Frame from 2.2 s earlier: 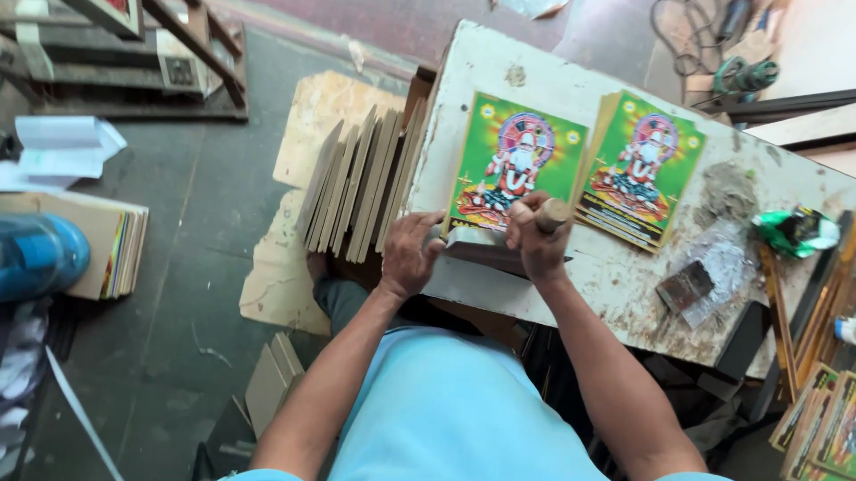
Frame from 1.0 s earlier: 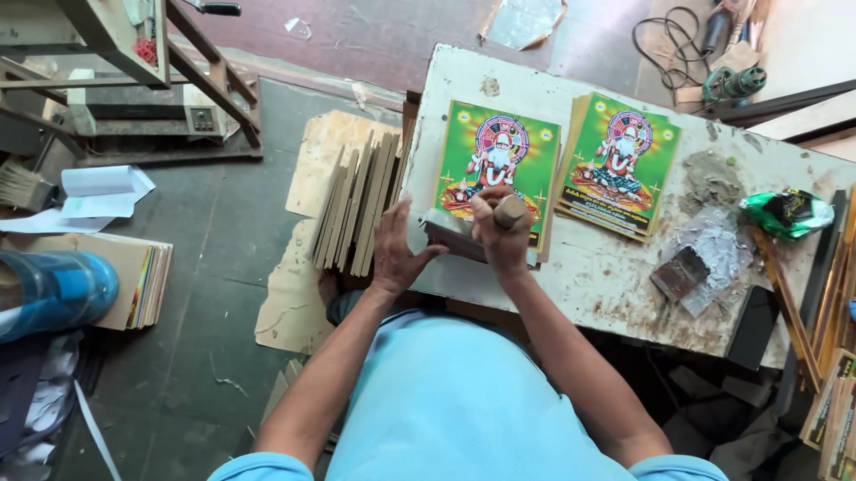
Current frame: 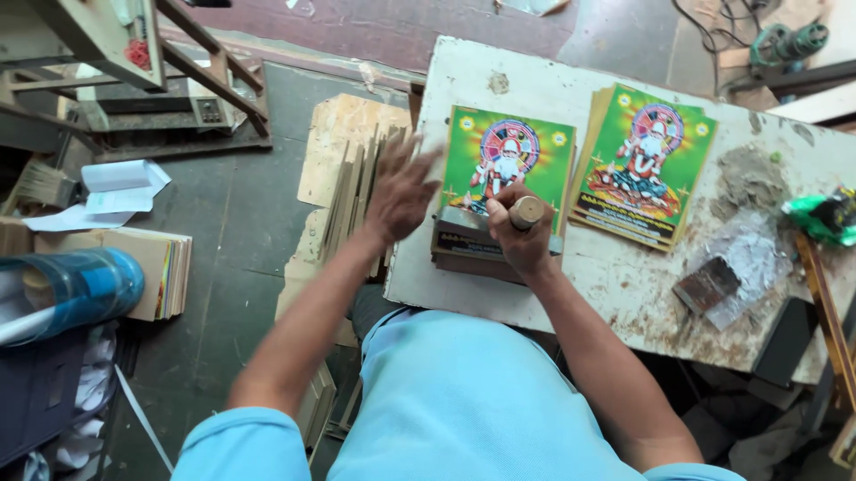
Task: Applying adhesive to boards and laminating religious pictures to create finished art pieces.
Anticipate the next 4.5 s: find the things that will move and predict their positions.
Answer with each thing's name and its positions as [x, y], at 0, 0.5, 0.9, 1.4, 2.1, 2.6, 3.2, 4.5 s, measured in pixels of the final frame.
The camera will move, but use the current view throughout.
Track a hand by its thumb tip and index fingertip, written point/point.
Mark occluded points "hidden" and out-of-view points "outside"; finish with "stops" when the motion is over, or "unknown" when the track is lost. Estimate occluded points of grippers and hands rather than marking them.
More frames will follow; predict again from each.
hand roller with wooden handle: [495, 227] [500, 237] [505, 234] [512, 222] [508, 223] [506, 229] [505, 229] [502, 161]
brown backing board: hidden hidden hidden [489, 143] [489, 143] [494, 146] [488, 147] [493, 197]
left hand: [447, 185]/[451, 145] [461, 147]/[450, 134] [464, 142]/[454, 147] [482, 205]/[478, 199] [463, 187]/[464, 187] [476, 166]/[441, 128] [458, 159]/[442, 132] [411, 230]/[421, 231]
right hand: [490, 203]/[493, 210] [498, 196]/[501, 200] [496, 185]/[496, 190] [509, 181]/[514, 193] [518, 173]/[512, 192] [510, 190]/[514, 192] [507, 191]/[511, 191] [509, 117]/[514, 132]

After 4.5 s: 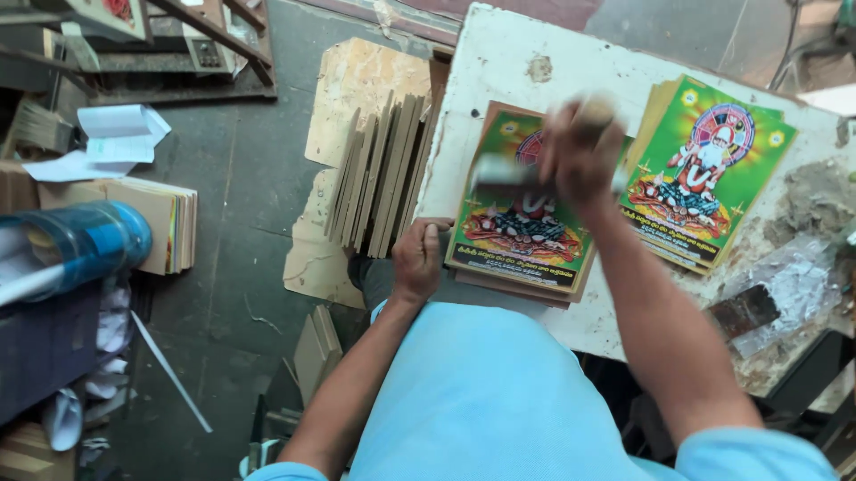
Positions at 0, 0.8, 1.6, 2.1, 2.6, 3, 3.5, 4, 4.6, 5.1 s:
hand roller with wooden handle: [542, 160] [502, 285] [518, 159] [539, 81] [696, 84] [585, 189] [617, 317] [710, 375] [710, 375] hidden
green religious picture print: [528, 200] [528, 200] [528, 200] [528, 200] [537, 185] [536, 181] [516, 158] [494, 234] [502, 433] outside
brown backing board: [526, 198] [527, 186] [527, 186] [527, 186] [533, 186] [529, 180] [512, 157] [492, 228] [505, 423] outside
left hand: [432, 225]/[443, 225] [425, 226]/[433, 205] [538, 234]/[539, 192] [516, 236]/[536, 201] [527, 239]/[535, 196] [511, 224]/[493, 185] [449, 157]/[444, 160] [417, 239]/[417, 239] [443, 466]/[445, 451] outside
right hand: [556, 111]/[559, 129] [502, 254]/[505, 263] [533, 102]/[538, 118] [553, 37]/[558, 43] [754, 24]/[741, 25] [598, 142]/[600, 140] [631, 317]/[627, 316] [575, 369]/[604, 329] [590, 444]/[566, 412] outside

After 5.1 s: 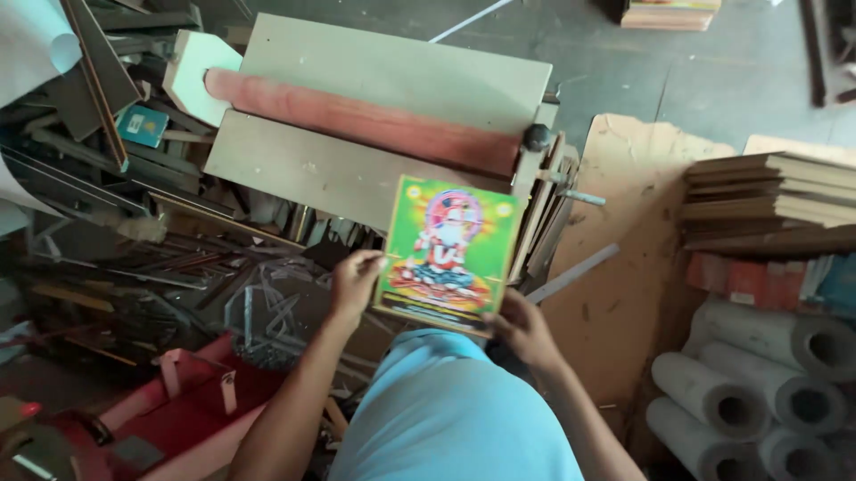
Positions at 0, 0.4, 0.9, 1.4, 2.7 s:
green religious picture print: [447, 254] [454, 217] [395, 184] stops
brown backing board: [447, 257] [454, 220] [394, 186] stops
left hand: [384, 261]/[385, 256] [388, 268]/[390, 265] [314, 217]/[308, 212] [332, 131]/[339, 88] [310, 99]/[316, 48]
right hand: [484, 314]/[481, 300] [484, 272]/[483, 278] [527, 209]/[522, 234] [572, 186]/[557, 193] [565, 76]/[571, 83]

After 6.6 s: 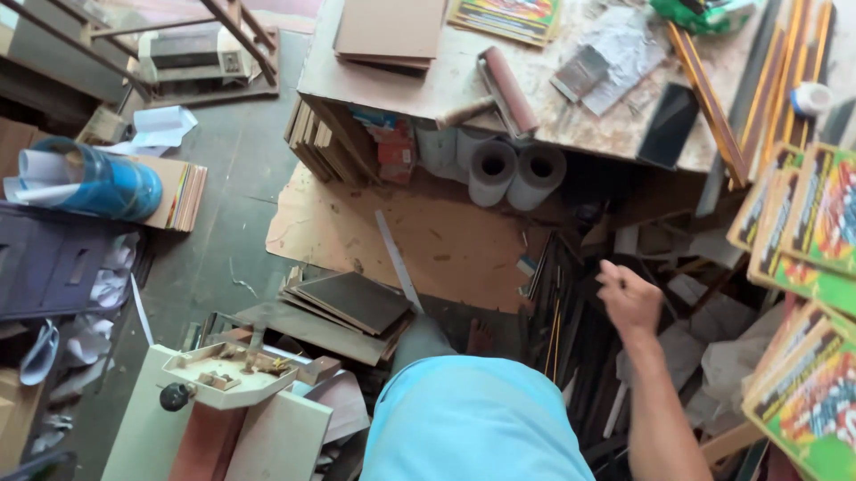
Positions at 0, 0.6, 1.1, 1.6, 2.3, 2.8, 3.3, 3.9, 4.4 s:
hand roller with wooden handle: [498, 96] [505, 124] [497, 112] stops
stack of brown boards: [391, 29] [391, 29] [402, 14] [418, 45] [431, 52] [418, 46] [460, 9] outside [415, 20]
stack of dark-faced boards: hidden hidden hidden [379, 54] [390, 59] [376, 63] [386, 17] [396, 19] [411, 41]
right hand: [604, 270]/[604, 285] [506, 124]/[503, 136] [455, 85]/[467, 88] [462, 99]/[463, 108] [481, 101]/[478, 104] [467, 97]/[460, 100] [499, 67]/[504, 72] [479, 40]/[498, 35] [413, 44]/[439, 52]

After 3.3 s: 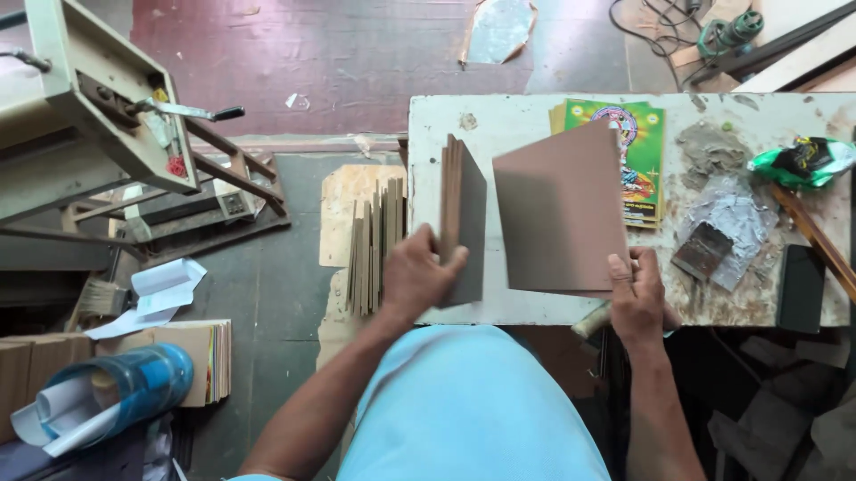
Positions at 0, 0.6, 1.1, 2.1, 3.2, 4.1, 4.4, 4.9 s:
stack of brown boards: [562, 211] [580, 220] [511, 239] [468, 232] [484, 215] stops
stack of dark-faced boards: [461, 220] [477, 225] [487, 226] hidden hidden hidden hidden hidden
flat metal scraper: [702, 251] [702, 251] [702, 251] [702, 251] [702, 251] [788, 255] [757, 250] [746, 262]
left hand: [462, 252]/[436, 251] [506, 273]/[466, 219] [486, 252]/[478, 226] [432, 261]/[407, 218] [431, 231]/[420, 216] [685, 326]/[695, 276] [688, 320]/[695, 272] [682, 321]/[685, 270]
right hand: [614, 255]/[614, 252] [613, 271]/[627, 248] [511, 260]/[531, 244] [487, 269]/[503, 235] [660, 264]/[668, 260] [780, 256]/[779, 249] [755, 262]/[750, 246] [754, 272]/[746, 264]

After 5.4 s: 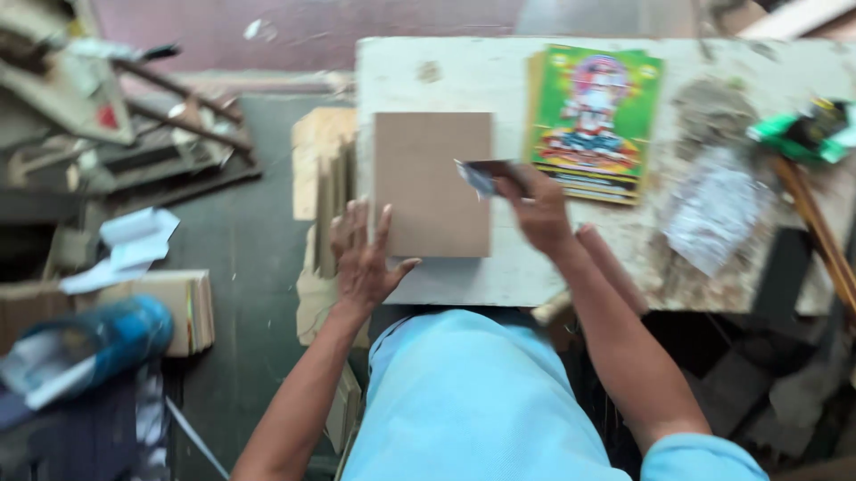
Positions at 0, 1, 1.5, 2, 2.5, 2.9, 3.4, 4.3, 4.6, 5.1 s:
single brown board: [433, 184] [446, 187] [443, 179] [386, 191] [386, 180] [389, 201] [384, 200] [376, 200] [377, 198] [376, 192]
flat metal scraper: [492, 178] [527, 206] [505, 226] [500, 198] [413, 179] [412, 172] [373, 246] [441, 146] [450, 156] [463, 172]
left hand: [422, 264]/[392, 206] [425, 256]/[396, 201] [421, 256]/[387, 220] [316, 247]/[354, 226] [342, 243]/[381, 224] [330, 251]/[374, 230] [336, 254]/[375, 235] [327, 253]/[368, 227] [327, 250]/[370, 229] [335, 249]/[375, 231]
right hand: [504, 184]/[500, 173] [531, 218]/[529, 213] [503, 230]/[496, 224] [475, 205]/[478, 209] [369, 210]/[357, 195] [372, 205]/[362, 194] [349, 247]/[346, 246] [401, 188]/[388, 176] [421, 235]/[418, 242] [435, 212]/[436, 215]

